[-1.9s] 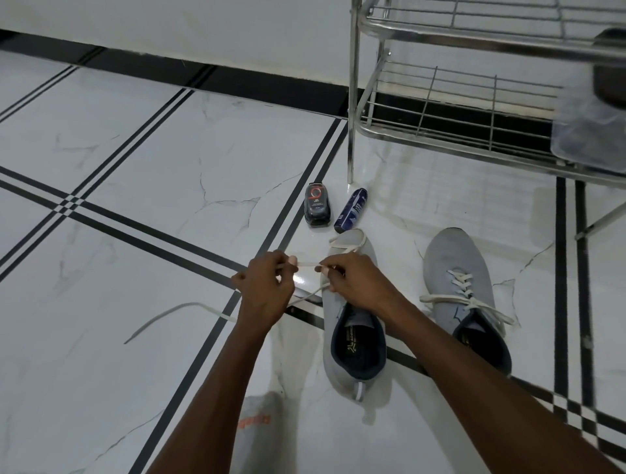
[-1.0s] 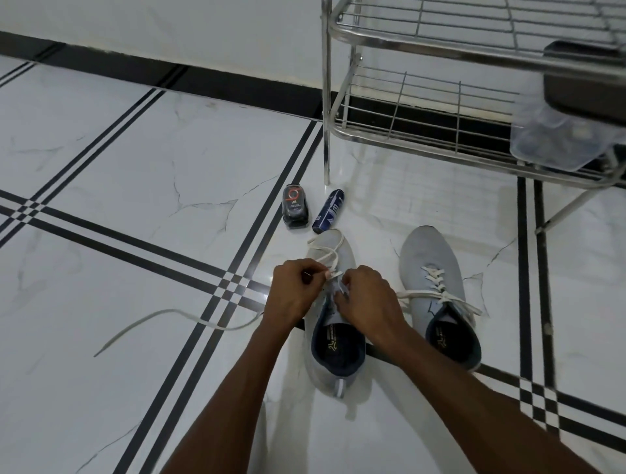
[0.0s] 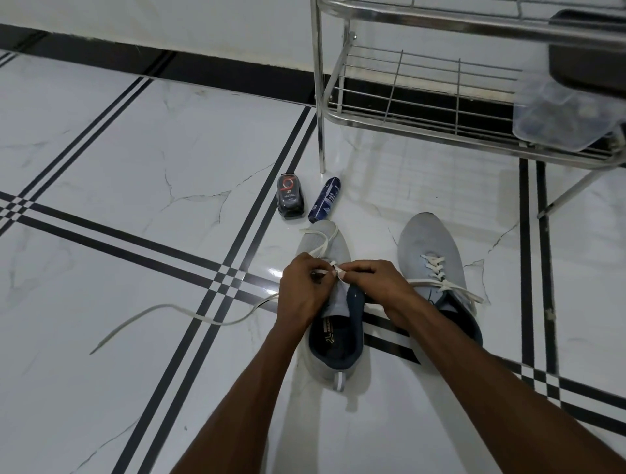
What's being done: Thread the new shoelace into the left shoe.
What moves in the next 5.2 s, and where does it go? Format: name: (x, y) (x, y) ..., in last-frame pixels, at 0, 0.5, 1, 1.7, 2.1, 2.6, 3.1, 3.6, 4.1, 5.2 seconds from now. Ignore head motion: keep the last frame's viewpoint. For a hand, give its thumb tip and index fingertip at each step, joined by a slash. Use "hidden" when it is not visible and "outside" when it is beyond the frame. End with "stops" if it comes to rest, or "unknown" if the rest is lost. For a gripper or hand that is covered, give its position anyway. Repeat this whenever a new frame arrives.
white shoelace: (335, 270) (327, 267) (325, 269) (310, 268) (300, 274) (328, 271) (327, 272) (324, 276) (337, 274) (313, 267)
left hand: (336, 270)/(333, 269) (332, 278)/(330, 285) (330, 279)/(329, 285) (294, 250)/(293, 248) (258, 264)/(244, 269) (334, 280)/(332, 289) (332, 281)/(331, 287) (329, 281)/(329, 286) (333, 264)/(327, 246) (291, 233)/(278, 220)
right hand: (340, 272)/(337, 268) (384, 240)/(379, 244) (355, 266)/(353, 272) (336, 275)/(339, 278) (338, 275)/(341, 276) (395, 240)/(392, 243) (409, 236)/(405, 235) (386, 279)/(388, 282) (348, 265)/(351, 270) (351, 236)/(356, 243)

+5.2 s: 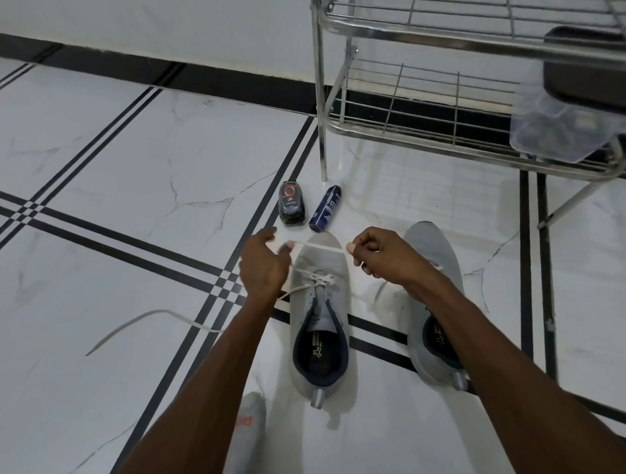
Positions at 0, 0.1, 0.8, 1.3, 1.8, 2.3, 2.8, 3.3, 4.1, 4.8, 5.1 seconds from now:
white shoelace: (311, 274) (320, 276) (318, 275) (307, 272) (311, 275) (318, 276) (321, 265) (318, 268) (292, 278) (303, 275) (295, 285)
gray sneaker: (320, 317) (320, 317) (320, 317) (320, 317) (318, 317) (328, 308) (332, 304) (333, 303) stops
left hand: (291, 239)/(278, 227) (333, 251)/(326, 225) (311, 250)/(304, 248) (307, 279)/(308, 260) (314, 296)/(306, 296) (311, 283)/(315, 301) (314, 271)/(315, 277) (309, 274)/(306, 267) (260, 269)/(257, 267) (293, 261)/(294, 283) (258, 260)/(263, 280)
right hand: (349, 243)/(353, 250) (344, 245)/(348, 253) (336, 258)/(337, 259) (324, 266)/(322, 271) (322, 285)/(323, 288) (324, 284)/(323, 289) (318, 269)/(330, 283) (328, 285)/(325, 288) (334, 285)/(328, 285) (318, 266)/(325, 256) (341, 246)/(329, 246)

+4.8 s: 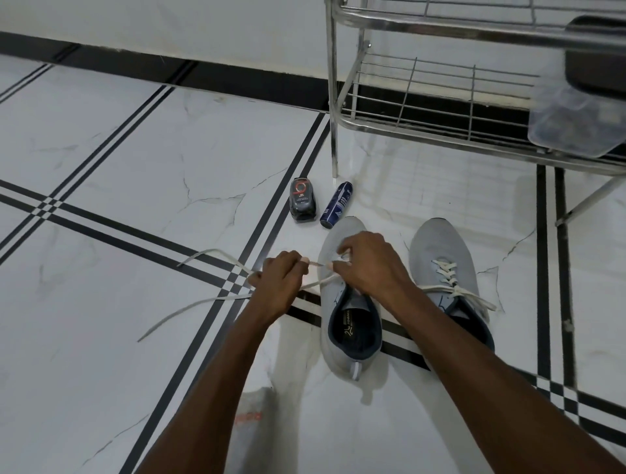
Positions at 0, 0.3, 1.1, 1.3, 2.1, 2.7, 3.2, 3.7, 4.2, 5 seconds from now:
white shoelace: (315, 271) (308, 280) (316, 278) (306, 271) (348, 259) (355, 262) (350, 257) (351, 259) (347, 264) (346, 268)
left hand: (305, 256)/(307, 278) (271, 254)/(276, 274) (286, 251)/(290, 273) (305, 252)/(305, 271) (340, 258)/(340, 258) (355, 277)/(356, 274) (365, 267)/(357, 291) (358, 272)/(355, 288) (354, 274)/(353, 284) (330, 283)/(327, 279)
right hand: (331, 261)/(337, 252) (353, 242)/(341, 242) (351, 234)/(338, 221) (314, 261)/(304, 264) (354, 286)/(362, 285) (371, 279)/(364, 278) (363, 270)/(360, 275) (363, 274)/(363, 277) (374, 266)/(369, 270) (366, 280)/(367, 285)

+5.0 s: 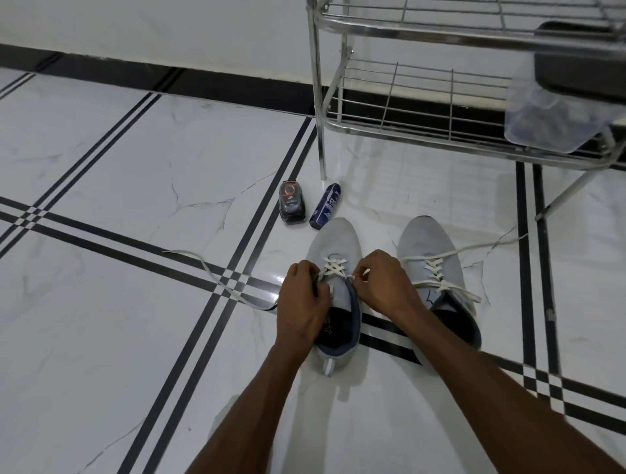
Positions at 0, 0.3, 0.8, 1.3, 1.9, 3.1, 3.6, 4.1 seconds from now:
white shoelace: (336, 267) (345, 264) (352, 254) (341, 255) (332, 255) (325, 267) (327, 264) (306, 272)
left hand: (321, 282)/(318, 278) (338, 256)/(330, 238) (363, 246)/(363, 231) (334, 233)/(336, 233) (299, 229)/(315, 229) (319, 277)/(323, 279) (318, 274)/(320, 277) (235, 276)/(247, 279)
right hand: (356, 278)/(357, 283) (355, 248)/(359, 254) (363, 229)/(367, 235) (366, 235)/(368, 239) (354, 246)/(356, 248) (328, 281)/(327, 278) (329, 279)/(328, 281) (333, 282)/(339, 291)

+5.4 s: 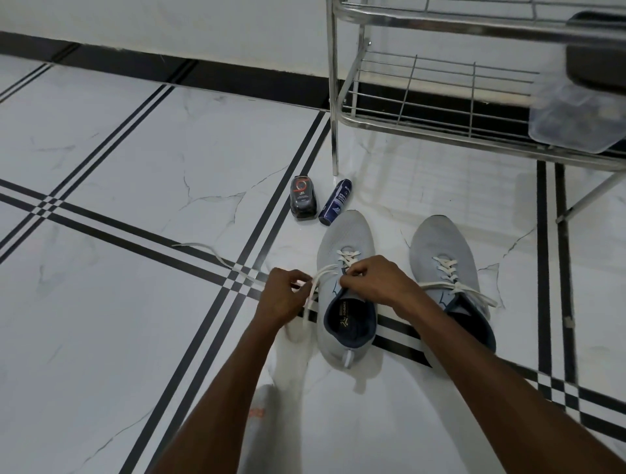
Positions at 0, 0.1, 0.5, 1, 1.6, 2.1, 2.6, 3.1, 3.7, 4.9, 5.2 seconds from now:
white shoelace: (322, 273) (321, 275) (302, 267) (313, 271) (308, 254) (327, 256) (350, 259) stops
left hand: (313, 283)/(310, 281) (313, 282)/(309, 290) (281, 248)/(279, 271) (277, 245)/(281, 268) (274, 233)/(272, 241) (276, 210)/(275, 210) (349, 271)/(351, 271) (359, 274)/(353, 275) (361, 275)/(355, 284) (348, 284)/(332, 265) (344, 275)/(336, 271)
right hand: (342, 280)/(346, 289) (341, 279)/(347, 289) (314, 266)/(309, 275) (330, 239)/(320, 243) (317, 252)/(308, 255) (357, 284)/(362, 269) (366, 279)/(365, 277) (361, 276)/(360, 275) (446, 227)/(447, 216) (362, 268)/(363, 272) (365, 273)/(367, 278)

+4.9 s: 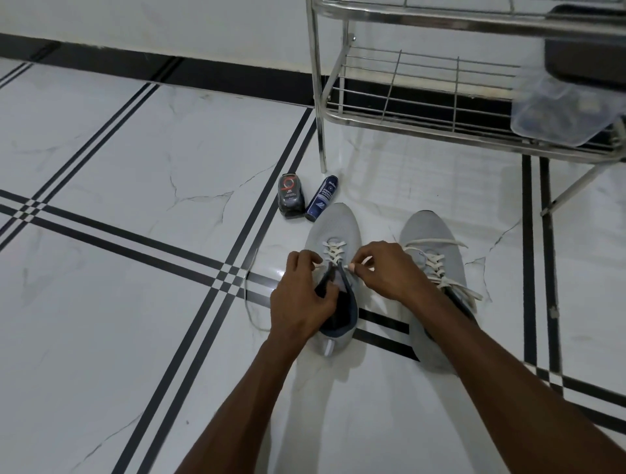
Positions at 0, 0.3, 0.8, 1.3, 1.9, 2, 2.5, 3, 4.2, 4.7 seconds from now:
white shoelace: (336, 254) (337, 254) (342, 241) (341, 243) (341, 248) (337, 250) (322, 254) (327, 248) (331, 253) (330, 256)
left hand: (336, 281)/(319, 263) (331, 272)/(324, 268) (336, 223)/(337, 219) (345, 227)/(334, 199) (340, 233)/(342, 228) (331, 235)/(328, 224) (324, 272)/(322, 273) (316, 271)/(320, 275) (314, 264)/(315, 257) (319, 269)/(321, 267)
right hand: (350, 265)/(351, 269) (353, 270)/(355, 275) (385, 223)/(388, 229) (375, 224)/(378, 229) (351, 236)/(352, 240) (345, 240)/(344, 245) (337, 252)/(330, 255) (324, 282)/(330, 275) (324, 272)/(327, 278) (327, 273)/(329, 278)

